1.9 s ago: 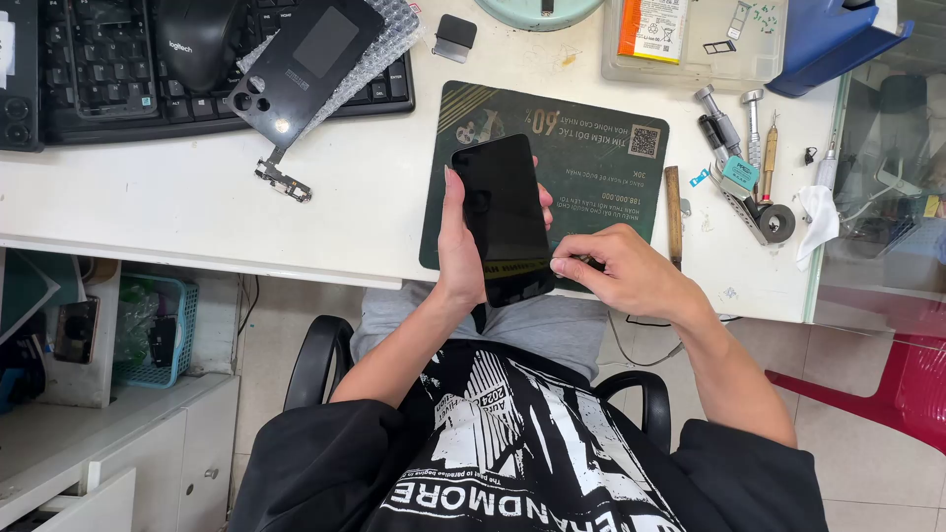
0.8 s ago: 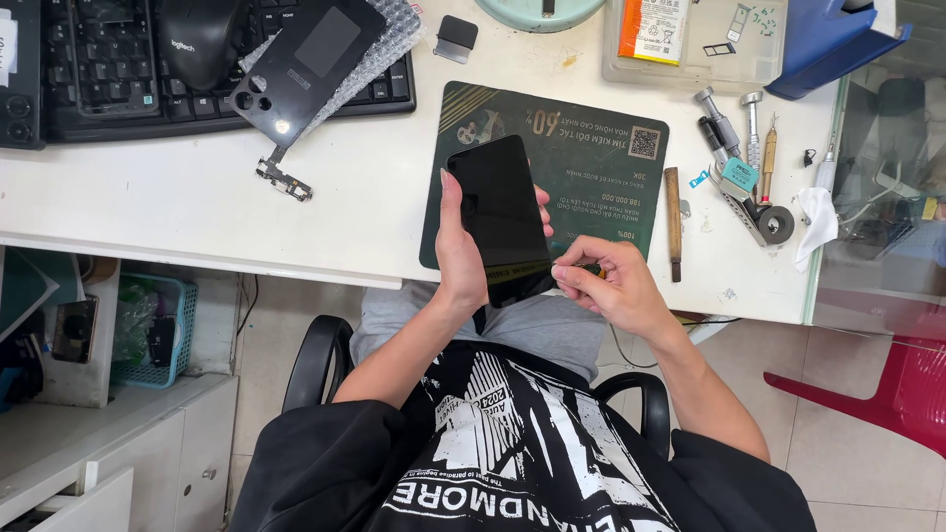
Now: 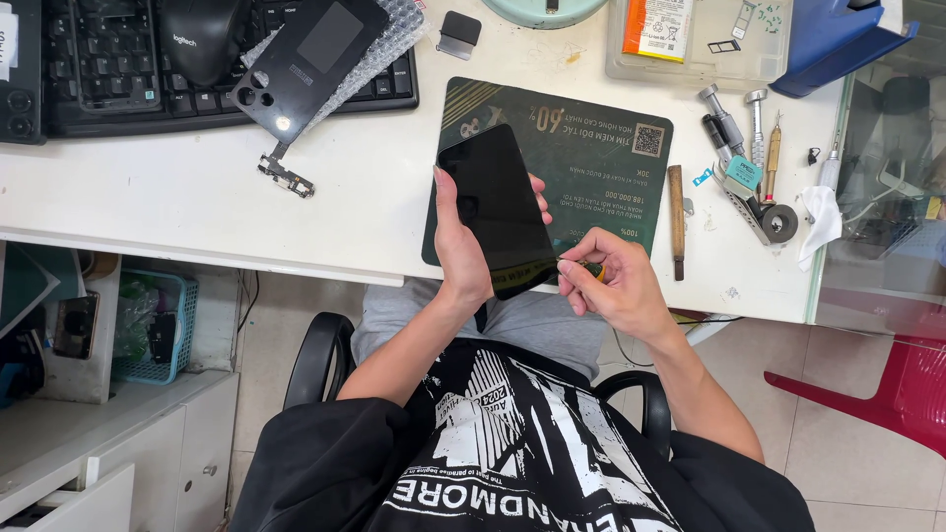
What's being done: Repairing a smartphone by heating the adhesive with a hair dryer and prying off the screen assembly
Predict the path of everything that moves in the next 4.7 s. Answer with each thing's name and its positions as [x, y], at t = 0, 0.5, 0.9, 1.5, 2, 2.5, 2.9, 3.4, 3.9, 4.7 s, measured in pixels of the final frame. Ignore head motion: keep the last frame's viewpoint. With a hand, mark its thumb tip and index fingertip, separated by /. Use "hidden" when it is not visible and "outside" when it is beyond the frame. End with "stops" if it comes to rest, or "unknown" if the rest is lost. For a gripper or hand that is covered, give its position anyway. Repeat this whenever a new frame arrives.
black smartphone: [498, 210] [497, 211] [495, 208] [492, 208] [487, 210] [481, 214] [478, 214] [483, 212] [484, 207] [483, 203]
thin black and yellow pry card: [587, 267] [587, 263] [587, 255] [584, 259] [578, 263] [572, 260] [571, 260] [576, 252] stops
left hand: [437, 165]/[537, 175] [431, 171]/[536, 183] [422, 166]/[530, 171] [415, 175]/[522, 168] [412, 191]/[504, 170] [408, 201]/[488, 173] [405, 202]/[483, 173] [409, 194]/[495, 171] [419, 182]/[491, 159] [412, 179]/[483, 153]
right hand: [565, 269]/[562, 267] [563, 259]/[559, 262] [580, 257]/[574, 252] [573, 258]/[566, 254] [575, 263]/[575, 260] [567, 263]/[568, 260] [566, 261]/[567, 258] [582, 253]/[584, 248] [574, 250]/[576, 245] [570, 249]/[567, 243]

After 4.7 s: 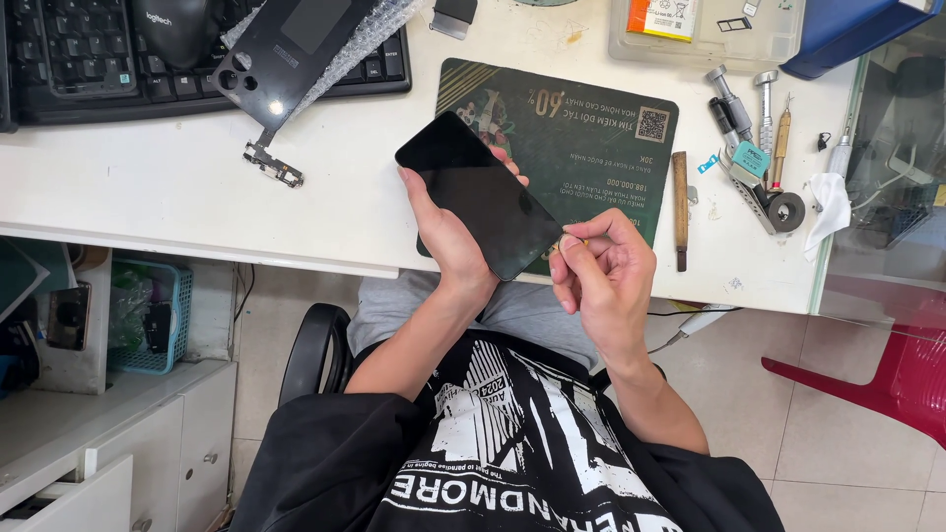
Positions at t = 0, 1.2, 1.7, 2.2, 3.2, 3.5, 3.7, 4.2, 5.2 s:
black smartphone: [479, 195] [507, 246] [518, 240] [522, 253] [528, 265] [529, 266] [516, 251] [507, 235] [517, 237]
thin black and yellow pry card: [571, 244] [586, 277] [587, 264] [587, 274] [597, 258] [597, 261] [582, 235] [546, 213] [556, 199]
pink and white hair dryer: [704, 319] [704, 319] [704, 319] [704, 319] [704, 319] [704, 319] [704, 319] [704, 319] [853, 362]
left hand: [405, 170]/[478, 143] [432, 211]/[535, 183] [470, 195]/[548, 184] [465, 197]/[550, 172] [482, 209]/[545, 180] [483, 211]/[547, 182] [464, 192]/[523, 163] [470, 168]/[534, 161] [495, 172]/[552, 167]
right hand: [568, 243]/[566, 236] [581, 276]/[577, 273] [576, 262]/[573, 260] [565, 267]/[571, 264] [578, 249]/[582, 251] [580, 252]/[580, 250] [609, 284]/[622, 229] [706, 317]/[712, 335] [790, 387]/[791, 393]

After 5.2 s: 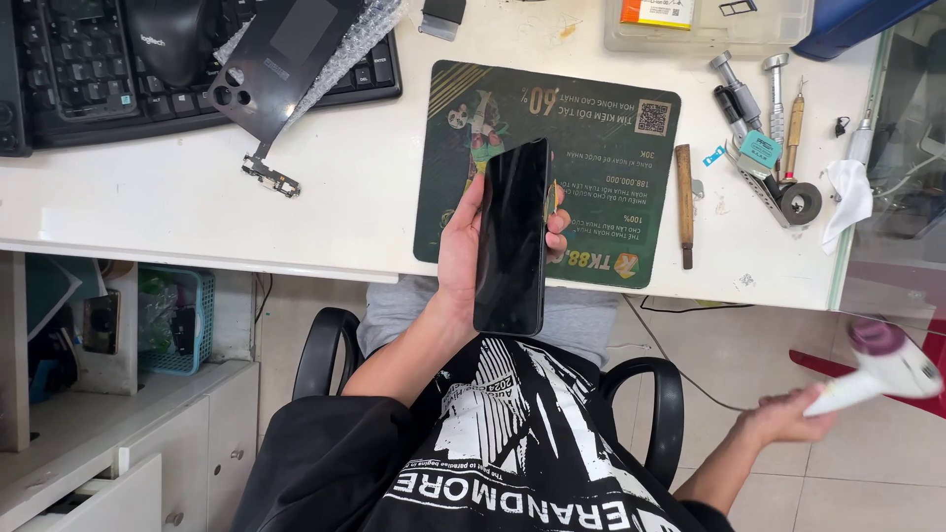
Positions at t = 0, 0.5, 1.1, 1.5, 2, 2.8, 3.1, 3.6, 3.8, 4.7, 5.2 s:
black smartphone: [513, 239] [514, 228] [511, 232] [504, 240] [506, 276] [523, 282] [523, 273] stops
thin black and yellow pry card: [553, 198] [549, 182] [548, 179] [542, 202] [545, 284] [578, 295] [587, 276] stops
pink and white hair dryer: [881, 366] outside hidden [793, 386] [817, 380] [825, 302] [831, 269] [834, 278] [834, 282] [837, 285] [836, 276]
left hand: [488, 172]/[547, 165] [489, 166]/[550, 151] [480, 170]/[539, 157] [474, 174]/[539, 162] [476, 194]/[554, 202] [488, 209]/[566, 222] [483, 213]/[557, 215] [486, 215]/[561, 217] [486, 213]/[560, 218] [490, 215]/[560, 219] [489, 220]/[535, 206]
right hand: [819, 386]/[821, 391] outside/[927, 527] [885, 425]/[886, 452] [832, 379]/[869, 417] [818, 378]/[892, 401] [842, 323]/[873, 353] [801, 324]/[942, 330] [801, 326]/outside [802, 325]/outside [799, 327]/[924, 324] [799, 323]/[925, 319]

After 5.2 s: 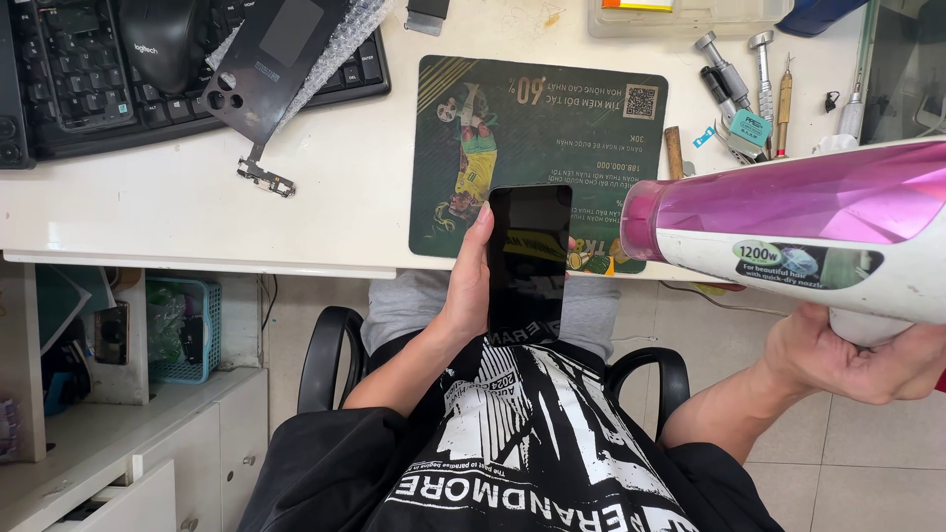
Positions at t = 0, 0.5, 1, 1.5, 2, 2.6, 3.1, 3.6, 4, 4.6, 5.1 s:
black smartphone: [529, 265] [529, 269] [528, 269] [530, 268] [530, 268] [531, 265] [524, 259] [525, 259] [529, 260] [544, 258] [550, 255]
thin black and yellow pry card: [593, 263] [592, 271] [593, 272] [595, 269] [594, 267] [593, 259] [582, 247] [583, 249] [584, 250] [603, 259] [608, 256]
pink and white hair dryer: [828, 232] [831, 207] [820, 218] [810, 224] [810, 219] [804, 218] [797, 213] [804, 215] [854, 218] [850, 201] [839, 201]
left hand: [487, 212]/[532, 197] [488, 213]/[521, 198] [483, 217]/[493, 202] [485, 216]/[500, 198] [487, 211]/[515, 192] [485, 216]/[492, 205] [484, 213]/[482, 201] [483, 215]/[485, 201] [495, 216]/[495, 198] [514, 207]/[510, 191] [525, 197]/[544, 177]
right hand: [803, 298]/[930, 287] [820, 280]/outside [804, 292]/outside [796, 291]/outside [798, 289]/[942, 299] [795, 292]/[932, 283] [792, 285]/[925, 269] [798, 288]/[932, 273] [836, 287]/outside [831, 273]/outside [820, 275]/outside

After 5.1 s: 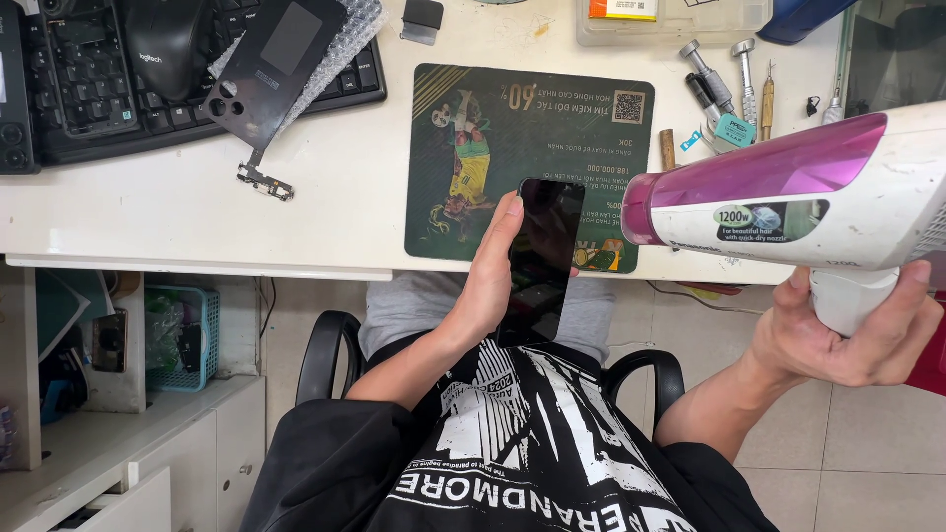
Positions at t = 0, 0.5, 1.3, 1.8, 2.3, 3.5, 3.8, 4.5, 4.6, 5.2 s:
black smartphone: [542, 259] [509, 240] [520, 215] [525, 216] [529, 215] [546, 225] [545, 220] stops
thin black and yellow pry card: [599, 259] [574, 225] [581, 191] [586, 202] [592, 201] [613, 213] [611, 209] [618, 202] [616, 208] [610, 209]
pink and white hair dryer: [806, 199] outside [757, 327] [707, 299] [720, 289] stops
left hand: [517, 202]/[537, 183] [471, 189]/[532, 185] [491, 156]/[547, 164] [495, 158]/[561, 175] [493, 152]/[570, 195] [517, 177]/[569, 169] [511, 175]/[570, 156] [521, 164]/[522, 149] [509, 171]/[540, 144] [508, 171]/[550, 131]
right hand: [802, 275]/[926, 268] outside [723, 281]/[747, 283] [725, 277]/[744, 285] [693, 316]/[683, 326] [590, 205]/[588, 208] [591, 200]/[587, 204] [599, 190]/[596, 197] [601, 193]/[597, 199] [587, 200]/[586, 201]

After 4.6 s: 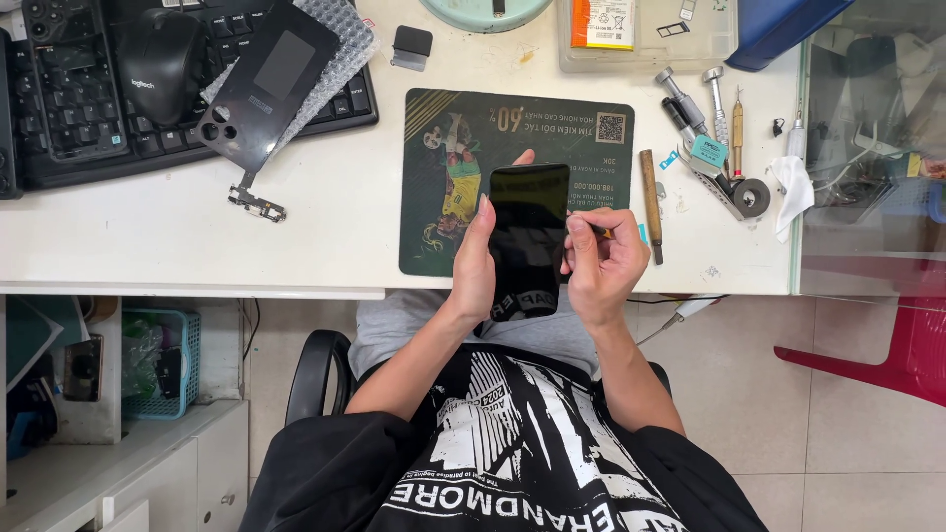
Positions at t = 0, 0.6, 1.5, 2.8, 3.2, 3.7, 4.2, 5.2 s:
thin black and yellow pry card: [594, 229] [588, 229] [586, 208] [587, 204] [590, 216] [591, 217] [591, 199] [586, 218]
left hand: [491, 196]/[520, 169] [490, 195]/[529, 157] [488, 193]/[531, 161] [485, 191]/[533, 163] [478, 188]/[526, 163] [488, 182]/[529, 157] [491, 185]/[541, 159] [472, 185]/[520, 166]
right hand: [579, 215]/[576, 220] [567, 221]/[566, 222] [570, 201]/[567, 203] [572, 194]/[571, 195] [574, 209]/[571, 209] [572, 207]/[570, 208] [574, 187]/[574, 192] [563, 218]/[562, 218]

